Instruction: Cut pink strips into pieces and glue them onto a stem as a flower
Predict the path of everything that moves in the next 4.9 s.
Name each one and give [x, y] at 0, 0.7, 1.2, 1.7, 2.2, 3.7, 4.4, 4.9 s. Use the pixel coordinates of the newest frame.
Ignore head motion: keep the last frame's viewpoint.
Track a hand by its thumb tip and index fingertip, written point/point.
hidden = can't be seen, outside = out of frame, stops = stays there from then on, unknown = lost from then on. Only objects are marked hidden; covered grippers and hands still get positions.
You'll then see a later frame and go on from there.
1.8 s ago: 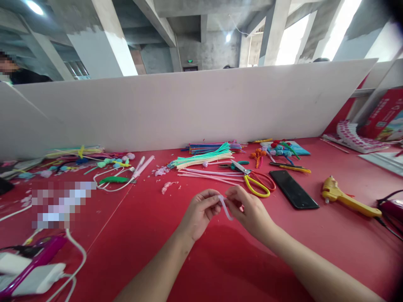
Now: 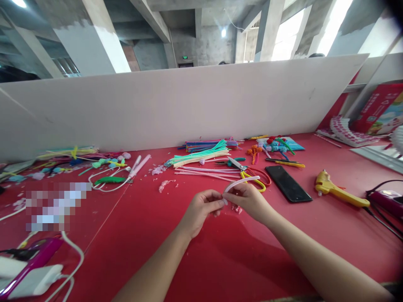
pale pink pipe cleaner stem: [239, 182] [239, 190] [250, 187] [218, 201] [227, 214] [205, 200] [219, 228] [213, 230]
left hand: [223, 202]/[225, 201] [225, 201]/[227, 205] [219, 193]/[223, 199] [212, 190]/[213, 187] [214, 191]/[219, 194] [199, 183]/[202, 188] [219, 196]/[222, 200] [219, 196]/[218, 205]
right hand: [224, 195]/[225, 200] [225, 194]/[224, 199] [231, 189]/[231, 196] [228, 199]/[221, 200] [219, 199]/[222, 205] [216, 225]/[204, 213] [223, 194]/[218, 192] [224, 198]/[214, 193]

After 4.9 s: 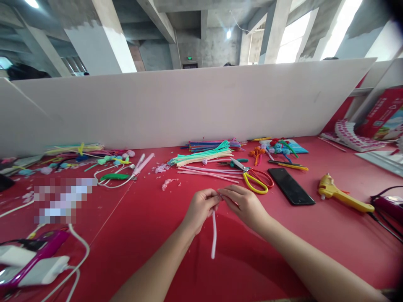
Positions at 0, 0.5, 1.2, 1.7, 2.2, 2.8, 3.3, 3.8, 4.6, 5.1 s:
pale pink pipe cleaner stem: [215, 228] [219, 227] [217, 223] [212, 218] [212, 216] [213, 218] [203, 217] [216, 206] [219, 200] [208, 209]
left hand: [222, 195]/[220, 204] [223, 198]/[223, 205] [221, 203]/[224, 206] [219, 202]/[218, 208] [218, 203]/[220, 208] [221, 204]/[223, 208] [223, 199]/[224, 203] [221, 206]/[224, 208] [223, 196]/[221, 206] [221, 194]/[223, 201]
right hand: [226, 198]/[216, 192] [225, 201]/[217, 193] [223, 203]/[220, 200] [224, 203]/[219, 197] [224, 202]/[221, 200] [225, 202]/[223, 204] [227, 197]/[222, 197] [231, 190]/[227, 188] [225, 196]/[226, 200] [225, 194]/[221, 194]

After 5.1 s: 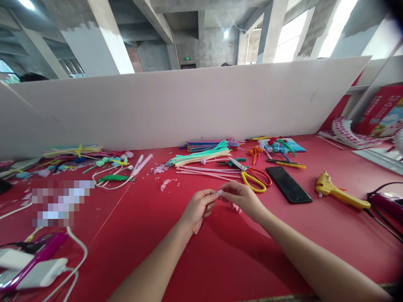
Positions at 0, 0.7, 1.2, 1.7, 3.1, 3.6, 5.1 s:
pale pink pipe cleaner stem: [207, 208] [217, 196] [210, 191] [217, 196] [215, 198] [213, 183] [202, 197]
yellow hot glue gun: [335, 191] [335, 191] [335, 191] [335, 191] [223, 148] [216, 147] [240, 148]
left hand: [219, 193]/[221, 200] [219, 197]/[219, 200] [211, 191]/[213, 194] [218, 196]/[218, 205] [224, 169]/[224, 170] [216, 157]/[220, 162] [206, 184]/[215, 186]
right hand: [223, 193]/[220, 193] [222, 194]/[223, 197] [236, 179]/[232, 179] [238, 192]/[237, 194] [229, 161]/[226, 154] [237, 146]/[233, 148] [238, 151]/[228, 156]

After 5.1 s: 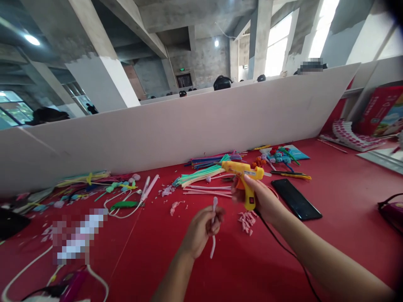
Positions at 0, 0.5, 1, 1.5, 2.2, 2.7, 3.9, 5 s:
pale pink pipe cleaner stem: [213, 228] [230, 223] [231, 220] [229, 223] [230, 225] [232, 225] [215, 211] [214, 212]
yellow hot glue gun: [246, 176] [243, 209] [245, 207] [244, 210] [242, 211] [244, 210] [249, 213] [249, 213]
left hand: [216, 213]/[225, 214] [234, 223]/[235, 238] [233, 219]/[234, 225] [233, 220]/[234, 230] [231, 221]/[231, 235] [233, 222]/[236, 231] [216, 210]/[217, 217] [216, 210]/[217, 218]
right hand: [244, 180]/[234, 183] [235, 221]/[237, 221] [237, 216]/[236, 217] [236, 220]/[236, 221] [234, 220]/[238, 224] [235, 218]/[236, 220] [241, 217]/[243, 228] [241, 216]/[251, 232]

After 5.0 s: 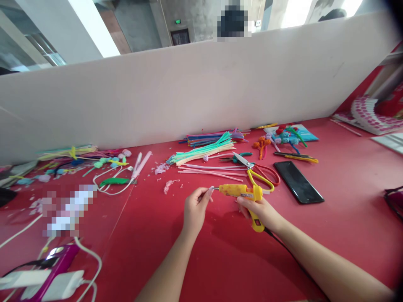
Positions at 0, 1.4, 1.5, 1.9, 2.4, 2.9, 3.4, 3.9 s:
pale pink pipe cleaner stem: [209, 193] [214, 196] [215, 196] [217, 198] [219, 200] stops
yellow hot glue gun: [248, 197] [224, 227] stops
small pink petal piece: hidden hidden hidden hidden [226, 186] [227, 195] [225, 196] [223, 198]
left hand: [212, 192]/[212, 199] [216, 194]/[218, 199] [217, 194]/[218, 200] [219, 196]/[221, 201] [221, 199]/[224, 200] [223, 200]/[224, 203] stops
right hand: [239, 198]/[247, 215] [240, 194]/[239, 194] [243, 190]/[242, 192] [237, 193]/[234, 194] [234, 191]/[227, 188] [232, 192]/[229, 195] [229, 194]/[227, 197] [228, 195]/[225, 198]

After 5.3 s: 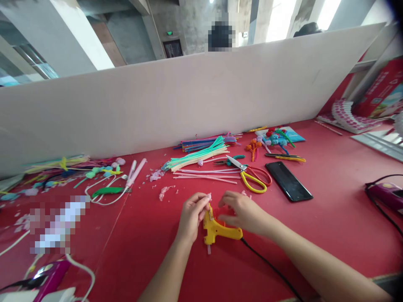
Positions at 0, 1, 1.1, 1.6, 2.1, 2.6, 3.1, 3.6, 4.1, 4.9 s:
pale pink pipe cleaner stem: [207, 202] [194, 212] [194, 213] [195, 214] [195, 214] [195, 214] [196, 214] [195, 212] [199, 214] [207, 225]
yellow hot glue gun: [218, 230] [232, 198] [233, 197] [233, 197] [233, 197] [233, 197] [230, 196] [216, 231] stops
small pink petal piece: [209, 196] [196, 189] [196, 189] [199, 192] [200, 192] [199, 191] [201, 192] [200, 191] [206, 194] [216, 204]
left hand: [209, 198]/[210, 202] [194, 192]/[196, 197] [196, 193]/[197, 198] [198, 194]/[200, 198] [198, 194]/[200, 199] [198, 194]/[200, 199] [200, 195]/[201, 199] [199, 195]/[201, 198] [205, 198]/[207, 202] [215, 206]/[217, 210]
right hand: [221, 217]/[219, 208] [226, 200]/[226, 212] [227, 197]/[228, 212] [226, 195]/[232, 214] [227, 196]/[234, 214] [226, 196]/[235, 215] [223, 203]/[230, 208] [225, 211]/[226, 206] [231, 198]/[231, 203] [223, 202]/[223, 205]

